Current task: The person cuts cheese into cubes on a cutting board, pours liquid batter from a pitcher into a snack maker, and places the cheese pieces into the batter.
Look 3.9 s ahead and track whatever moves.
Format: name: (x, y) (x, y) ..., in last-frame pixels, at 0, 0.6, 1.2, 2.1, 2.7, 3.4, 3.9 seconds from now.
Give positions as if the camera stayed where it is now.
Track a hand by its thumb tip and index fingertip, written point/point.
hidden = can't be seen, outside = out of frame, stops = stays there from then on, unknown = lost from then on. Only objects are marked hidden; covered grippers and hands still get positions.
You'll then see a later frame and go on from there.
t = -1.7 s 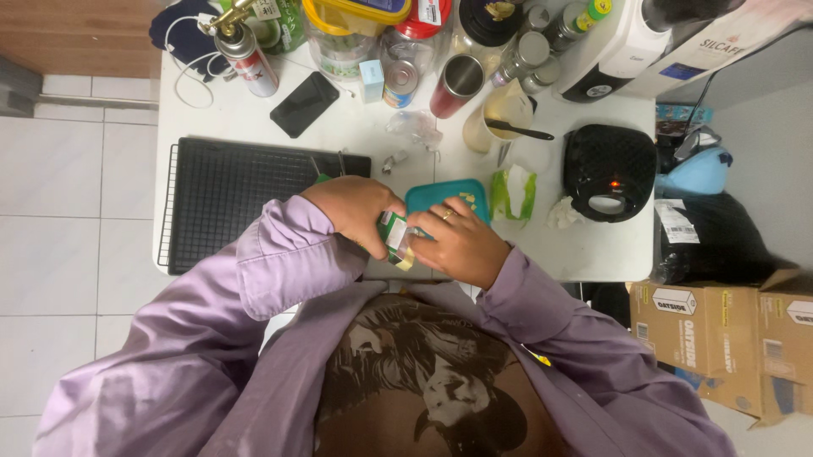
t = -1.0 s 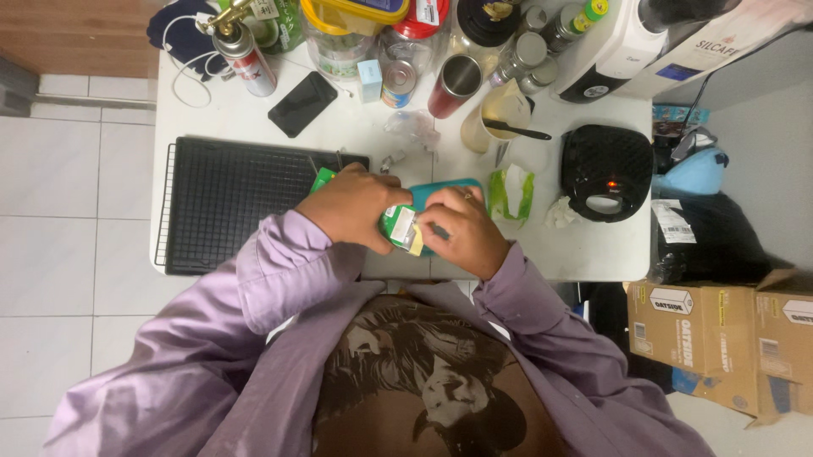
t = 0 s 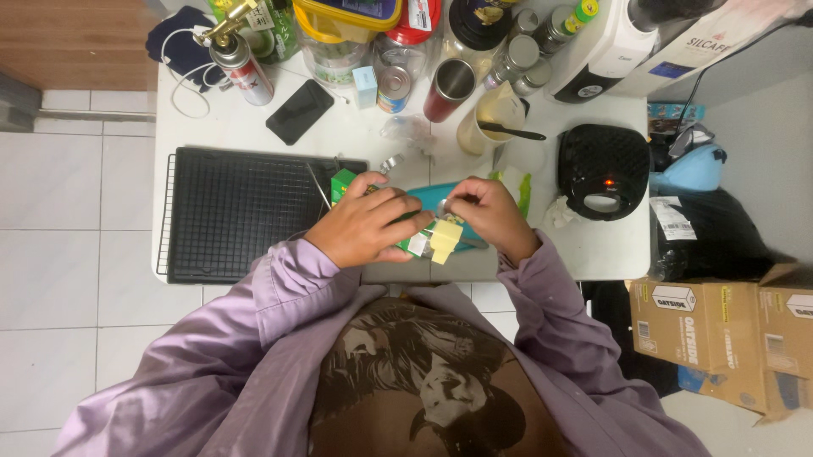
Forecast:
green box of block cheese: (395, 218) (400, 222) (399, 219) (394, 185) (397, 181) (385, 227) (395, 232)
strip of silver foil: (442, 208) (446, 211) (440, 208) (433, 204) (443, 231) (425, 206) (434, 196)
left hand: (403, 260)/(429, 218) (400, 262)/(432, 230) (409, 234)/(430, 232) (418, 202)/(406, 170) (413, 203)/(395, 160) (413, 223)/(414, 206) (416, 249)/(412, 219)
right hand: (449, 205)/(447, 206) (452, 230)/(450, 221) (445, 230)/(449, 236) (469, 199)/(450, 193) (439, 218)/(439, 222) (435, 229)/(436, 213) (439, 218)/(445, 210)

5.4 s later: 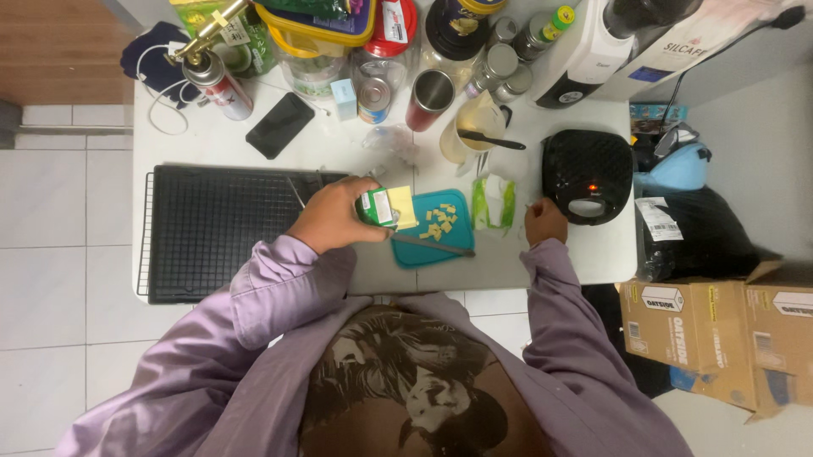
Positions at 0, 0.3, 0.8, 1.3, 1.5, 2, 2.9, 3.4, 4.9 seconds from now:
green box of block cheese: (379, 207) (376, 204) (382, 235) (347, 272) (337, 276) (330, 227) (377, 265) (378, 263) (373, 222)
strip of silver foil: (531, 207) (520, 211) (501, 218) stops
table knife: (433, 245) (433, 245) (433, 245) (433, 245) (433, 245) (402, 249) (420, 249) (428, 240) (431, 234)
pile of small cheese cubes: (440, 221) (440, 221) (440, 221) (440, 221) (440, 221) (440, 221) (440, 221) (421, 216) (428, 211)
left hand: (385, 235)/(380, 199) (385, 229)/(377, 192) (390, 243)/(393, 219) (352, 264)/(374, 259) (344, 267)/(367, 266) (346, 239)/(333, 213) (383, 280)/(378, 254) (384, 278)/(380, 251) (385, 237)/(382, 210)
right hand: (531, 207)/(535, 206) (524, 208)/(530, 199) (407, 257)/(420, 195) (369, 270)/(390, 219) (364, 272)/(383, 222) (415, 259)/(414, 253) (435, 265)/(438, 261) (438, 256)/(442, 256) (439, 259)/(441, 261)

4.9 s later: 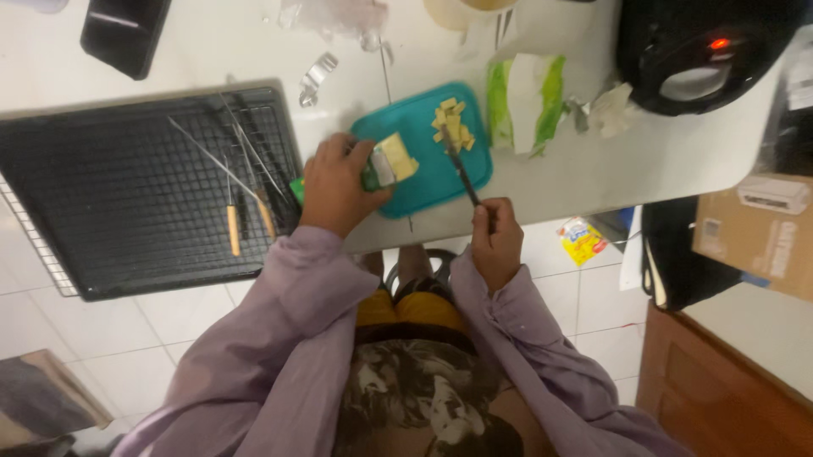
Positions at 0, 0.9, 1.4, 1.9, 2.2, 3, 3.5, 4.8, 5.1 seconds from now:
table knife: (462, 174) (413, 186) (414, 182) (410, 180) (410, 178) (410, 176) (411, 174) (457, 184) (453, 186)
rectangular cheese slice: hidden hidden hidden hidden hidden hidden (397, 147) (424, 141) (419, 144)
left hand: (386, 193)/(373, 148) (396, 176)/(383, 132) (394, 172)/(385, 133) (394, 169)/(384, 132) (393, 172)/(383, 132) (396, 173)/(382, 131) (392, 174)/(380, 132) (400, 189)/(386, 139) (417, 179)/(411, 130)
right hand: (478, 210)/(480, 211) (426, 233)/(423, 197) (420, 233)/(422, 192) (418, 231)/(417, 193) (421, 227)/(418, 190) (422, 224)/(415, 188) (423, 231)/(419, 190) (469, 211)/(469, 198) (463, 213)/(467, 196)

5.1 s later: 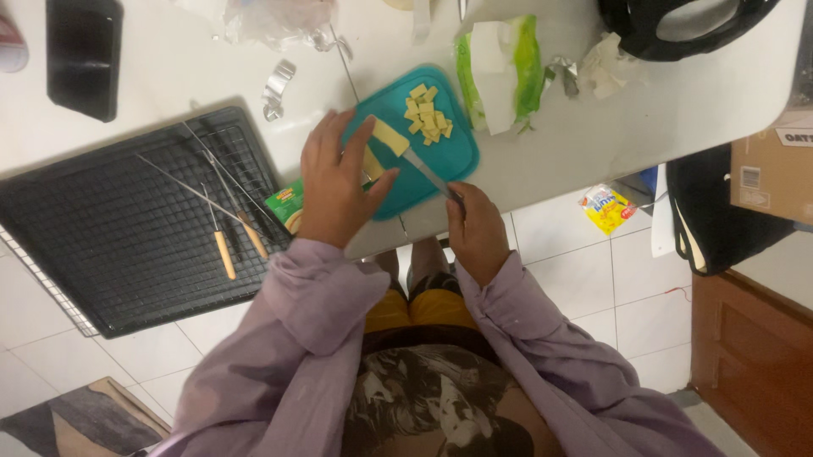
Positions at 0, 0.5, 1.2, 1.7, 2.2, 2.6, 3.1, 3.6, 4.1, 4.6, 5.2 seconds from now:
table knife: (432, 176) (432, 189) (439, 185) (465, 165) (442, 171) (427, 157) (429, 160) (434, 155) (429, 169) (434, 168) (437, 176)
rectangular cheese slice: (390, 137) (391, 167) (402, 164) (398, 139) (390, 128) stops
left hand: (391, 175)/(372, 124) (382, 176)/(389, 161) (392, 171)/(400, 157) (386, 143)/(402, 126) (376, 153)/(357, 119) (379, 151)/(366, 118) (378, 149)/(367, 119) (378, 149)/(368, 118) (404, 196)/(399, 156) (401, 186)/(398, 150) (404, 192)/(403, 153)
right hand: (451, 204)/(453, 185) (455, 209)/(451, 193) (465, 207)/(462, 190) (495, 204)/(490, 195) (470, 209)/(458, 180) (462, 192)/(448, 164) (463, 192)/(449, 164) (463, 189)/(450, 162) (459, 201)/(451, 180) (462, 199)/(455, 180) (467, 213)/(460, 190)

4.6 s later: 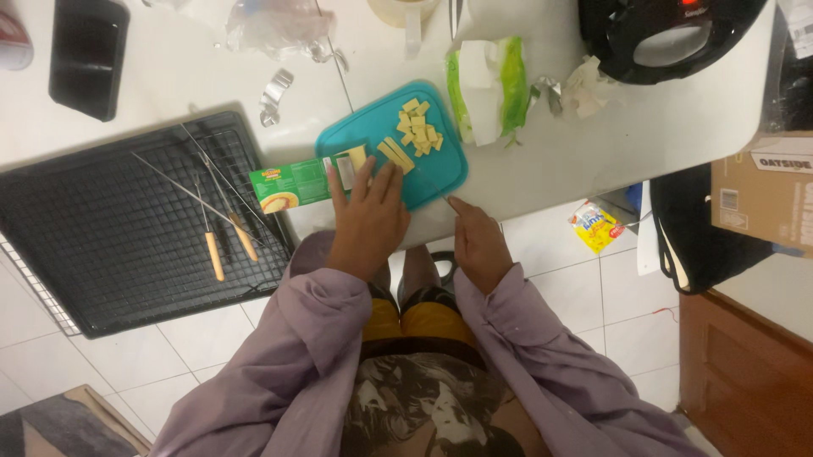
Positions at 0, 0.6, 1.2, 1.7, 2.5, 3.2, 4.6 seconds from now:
table knife: (432, 187) (434, 194) (437, 192) (463, 184) (441, 213) (443, 203) (432, 206)
rectangular cheese slice: (396, 155) (396, 155) (396, 155) (406, 162) (403, 165) stops
left hand: (399, 202)/(397, 167) (401, 208)/(402, 170) (399, 209)/(402, 172) (384, 154)/(389, 140) (379, 151)/(393, 145) (388, 168)/(397, 156) (398, 176)/(391, 173)
right hand: (458, 218)/(452, 199) (462, 232)/(456, 209) (469, 232)/(463, 213) (492, 231)/(489, 212) (475, 249)/(471, 233) (473, 243)/(472, 224) (455, 252)/(447, 224)

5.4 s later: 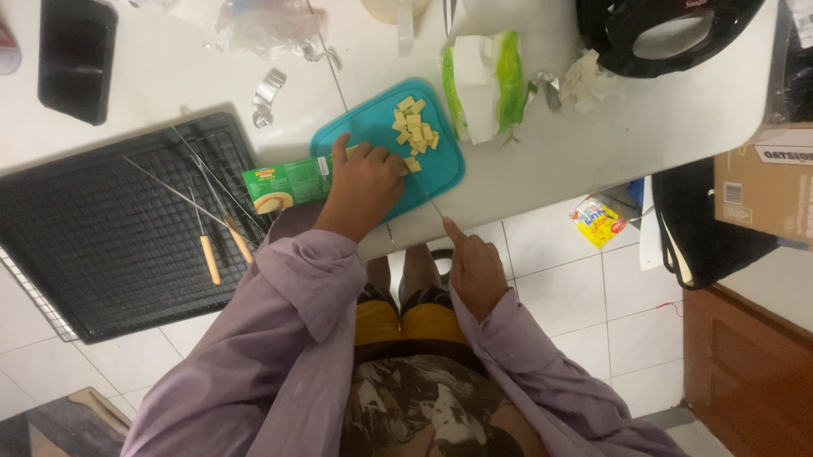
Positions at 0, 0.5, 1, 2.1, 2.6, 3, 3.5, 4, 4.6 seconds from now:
green box of block cheese: (297, 183) (297, 183) (297, 183) (297, 183) (306, 184) (311, 184) (326, 199) stops
table knife: (433, 203) (428, 199) (423, 203) (434, 192) (454, 205) (435, 202) (398, 195) (390, 199) (391, 201)
rectangular cheese slice: (409, 165) (404, 169) (401, 171) (394, 151) (386, 143) stops
left hand: (395, 172)/(394, 173) (391, 179)/(388, 171) (390, 182)/(385, 175) (397, 175)/(412, 151) (365, 185)/(355, 132) (354, 197)/(347, 148) (368, 206)/(348, 161) stops
right hand: (458, 251)/(447, 220) (462, 251)/(451, 221) (455, 254)/(443, 225) (463, 241)/(451, 212) (472, 237)/(471, 212) (456, 247)/(452, 228) (428, 249)/(419, 214) (417, 246)/(404, 210) (416, 246)/(403, 211)

